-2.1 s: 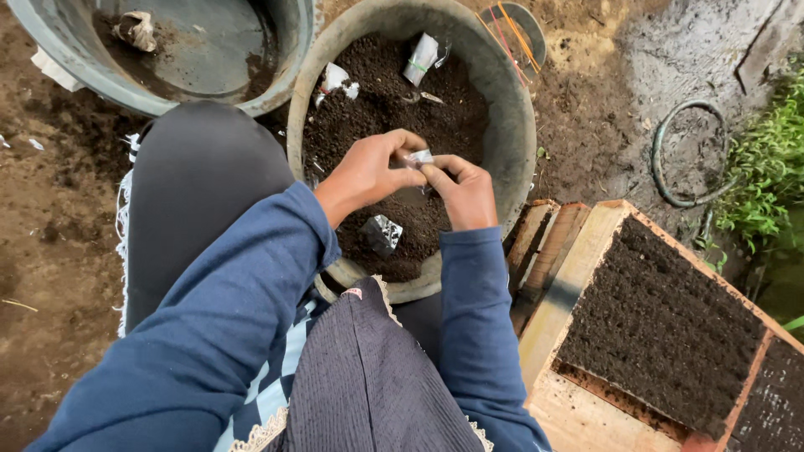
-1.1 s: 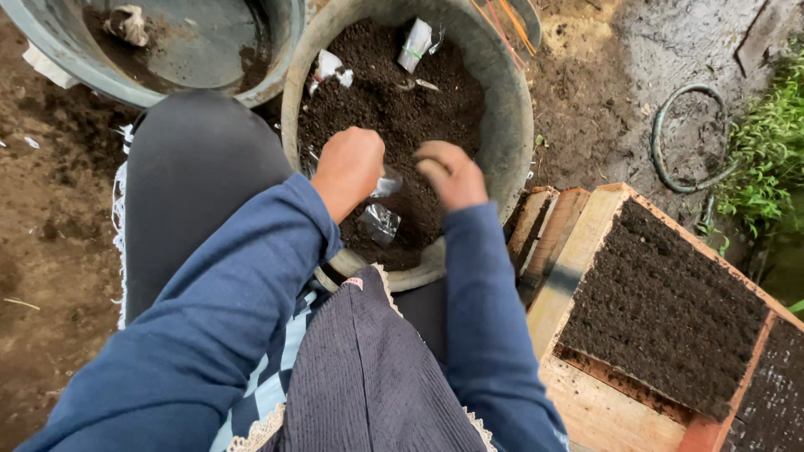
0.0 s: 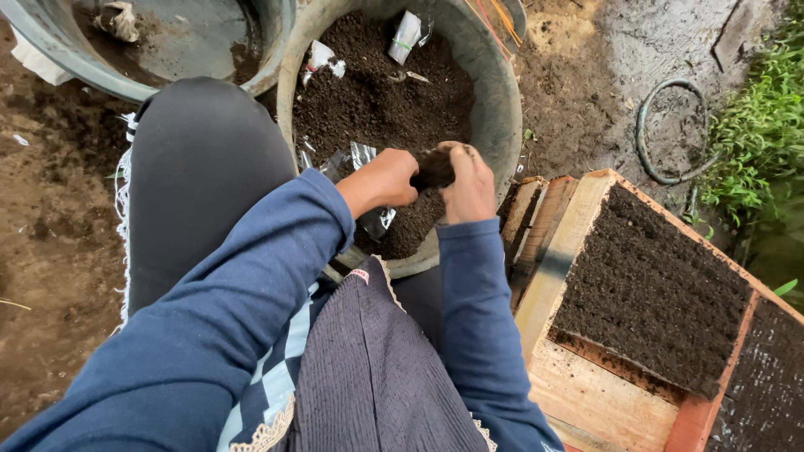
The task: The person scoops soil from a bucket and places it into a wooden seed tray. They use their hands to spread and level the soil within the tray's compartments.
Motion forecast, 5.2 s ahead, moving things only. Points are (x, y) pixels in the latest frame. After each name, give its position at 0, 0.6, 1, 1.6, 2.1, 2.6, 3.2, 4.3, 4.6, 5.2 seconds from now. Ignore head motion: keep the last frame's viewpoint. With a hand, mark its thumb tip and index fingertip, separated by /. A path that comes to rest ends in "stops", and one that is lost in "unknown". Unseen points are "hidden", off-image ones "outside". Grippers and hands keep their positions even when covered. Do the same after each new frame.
small clear plastic seedling bag: (418, 180) (428, 190) (416, 175) (420, 191) (437, 200) (580, 345) hidden hidden hidden hidden
small clear plastic seedling bag: (362, 154) (362, 154) (362, 154) (362, 154) (362, 154) (362, 154) (362, 154) (419, 182) (428, 171) (393, 173)
left hand: (412, 189)/(407, 191) (418, 209)/(425, 187) (430, 197)/(429, 171) (431, 214)/(433, 186) (441, 224)/(436, 197) (532, 314)/(538, 307) (488, 244)/(483, 252) (421, 155)/(413, 166) (426, 171)/(413, 175) (384, 170)/(383, 182)
right hand: (458, 155)/(447, 150) (450, 201)/(439, 190) (443, 180)/(450, 150) (495, 141)/(478, 161) (428, 208)/(441, 174) (565, 341)/(583, 329) (537, 340)/(547, 331) (428, 168)/(429, 169) (412, 182)/(424, 188) (404, 177)/(405, 160)

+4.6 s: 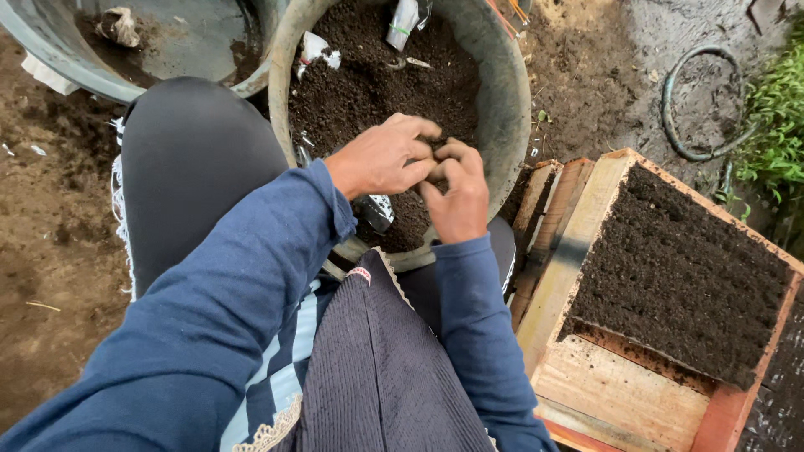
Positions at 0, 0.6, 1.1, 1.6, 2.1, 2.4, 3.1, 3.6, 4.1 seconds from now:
small clear plastic seedling bag: (436, 163) (402, 166) (419, 167) (420, 165) (419, 177) (425, 177) (601, 333) hidden hidden
small clear plastic seedling bag: (376, 211) (376, 211) (376, 211) (376, 211) (376, 211) (376, 211) (376, 211) (376, 211) (391, 200)
left hand: (433, 163)/(421, 168) (392, 163)/(391, 176) (413, 174)/(409, 180) (416, 187)/(417, 163) (429, 200)/(431, 165) (435, 202)/(442, 167) (545, 301)/(543, 297) (501, 252)/(496, 253) (397, 204)/(389, 186)
right hand: (420, 175)/(433, 181) (413, 170)/(414, 152) (451, 145)/(436, 142) (430, 180)/(433, 150) (487, 122)/(469, 146) (458, 137)/(449, 151) (587, 332)/(607, 319) (562, 323)/(562, 329) (482, 228)/(492, 222)

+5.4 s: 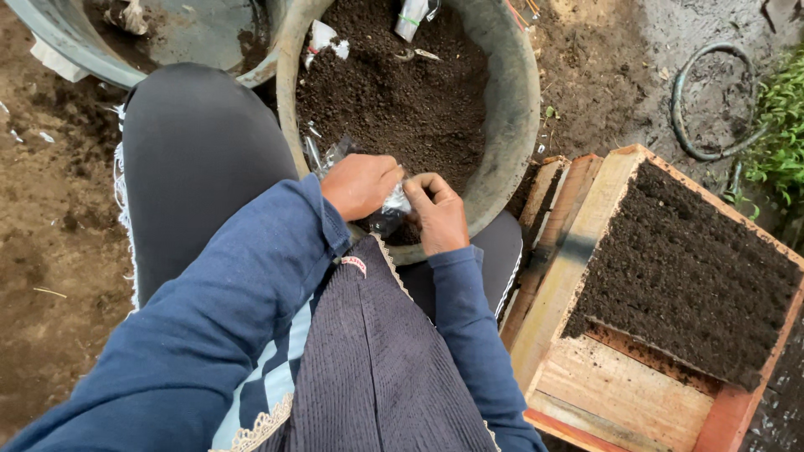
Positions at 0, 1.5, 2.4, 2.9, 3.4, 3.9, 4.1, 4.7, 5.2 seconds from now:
small clear plastic seedling bag: (396, 198) (409, 171) (411, 167) (423, 173) (588, 282) hidden hidden hidden hidden
small clear plastic seedling bag: hidden hidden hidden hidden (400, 165) (400, 165) (400, 165) (410, 166) (418, 122)
left hand: (399, 170)/(398, 178) (415, 175)/(407, 182) (427, 195)/(420, 162) (434, 200)/(434, 178) (523, 262)/(542, 250) (563, 337)/(558, 342) (568, 336)/(561, 342) (398, 151)/(393, 149) (414, 130)/(409, 108)
right hand: (405, 185)/(409, 183) (437, 171)/(426, 160) (450, 162)/(454, 165) (462, 139)/(456, 158) (553, 286)/(575, 269) (570, 329)/(576, 327) (584, 321)/(582, 336) (467, 106)/(469, 82) (402, 145)/(405, 126)

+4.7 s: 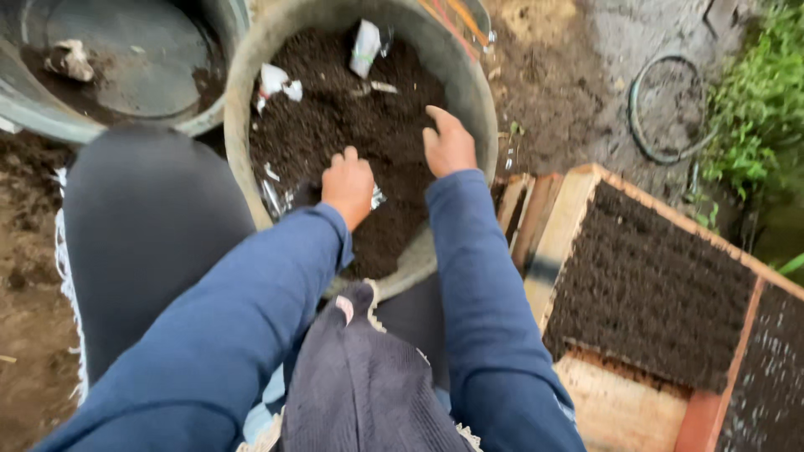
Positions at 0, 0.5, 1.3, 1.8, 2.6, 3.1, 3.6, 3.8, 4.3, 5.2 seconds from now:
small clear plastic seedling bag: (374, 196) (376, 157) (394, 192) (361, 202) (388, 203) (378, 197) (390, 210) (388, 214) (571, 324) hidden
left hand: (363, 179)/(358, 178) (375, 161)/(369, 139) (387, 179)/(386, 177) (355, 182)/(357, 191) (386, 203)/(384, 203) (394, 218)/(390, 188) (402, 230)/(399, 202) (403, 233)/(401, 207) (513, 307)/(520, 292) (429, 218)/(420, 218)
right hand: (429, 130)/(430, 107) (369, 170)/(371, 151) (390, 189)/(400, 188) (352, 214)/(364, 194) (405, 213)/(394, 196) (362, 229)/(372, 201) (435, 155)/(425, 184) (406, 188)/(400, 190) (552, 323)/(573, 308) (501, 275)/(514, 260)

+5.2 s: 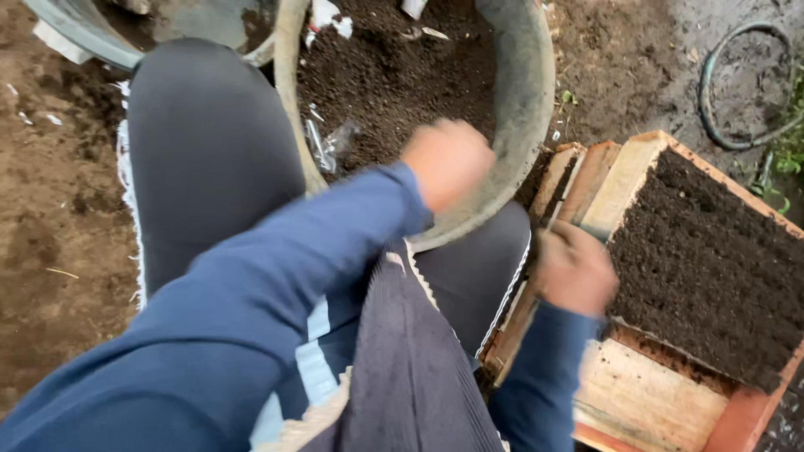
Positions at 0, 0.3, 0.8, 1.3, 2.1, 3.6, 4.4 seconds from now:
small clear plastic seedling bag: (339, 138) (363, 142) (404, 148) (395, 153) (408, 149) (575, 255) hidden
left hand: (471, 173)/(462, 173) (354, 129)/(346, 129) (396, 143)/(394, 135) (419, 129)/(418, 120) (404, 145)/(398, 155) (521, 241)/(525, 240) (577, 332)/(569, 340)
right hand: (540, 239)/(556, 225) (389, 194)/(396, 154) (407, 151)/(414, 145) (406, 146)/(420, 148) (455, 114)/(461, 101) (550, 265)/(572, 245) (602, 331)/(609, 332)

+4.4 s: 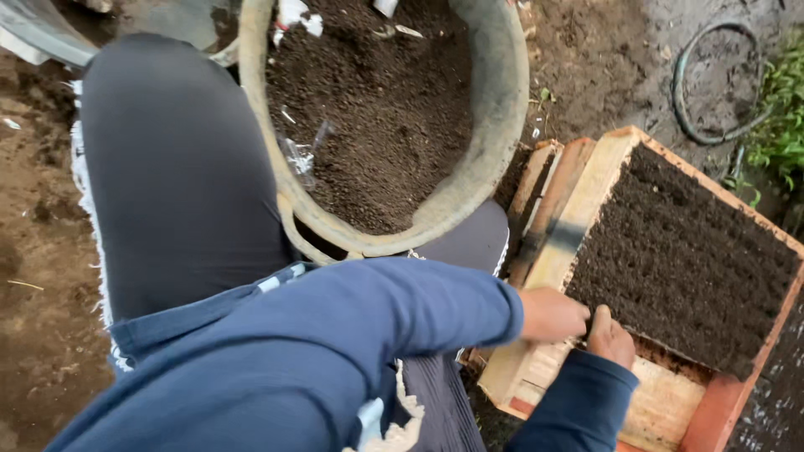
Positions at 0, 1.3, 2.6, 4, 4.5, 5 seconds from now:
small clear plastic seedling bag: (299, 158) (416, 109) (362, 109) (387, 117) (387, 118) (565, 212)
left hand: (568, 324)/(560, 332) (424, 102)/(421, 104) (361, 111)/(351, 116) (393, 137)/(390, 138) (388, 133)/(398, 110) (475, 187)/(484, 184)
right hand: (592, 323)/(599, 323) (430, 115)/(438, 107) (368, 125)/(377, 114) (413, 141)/(406, 96) (398, 148)/(407, 103) (533, 226)/(561, 202)

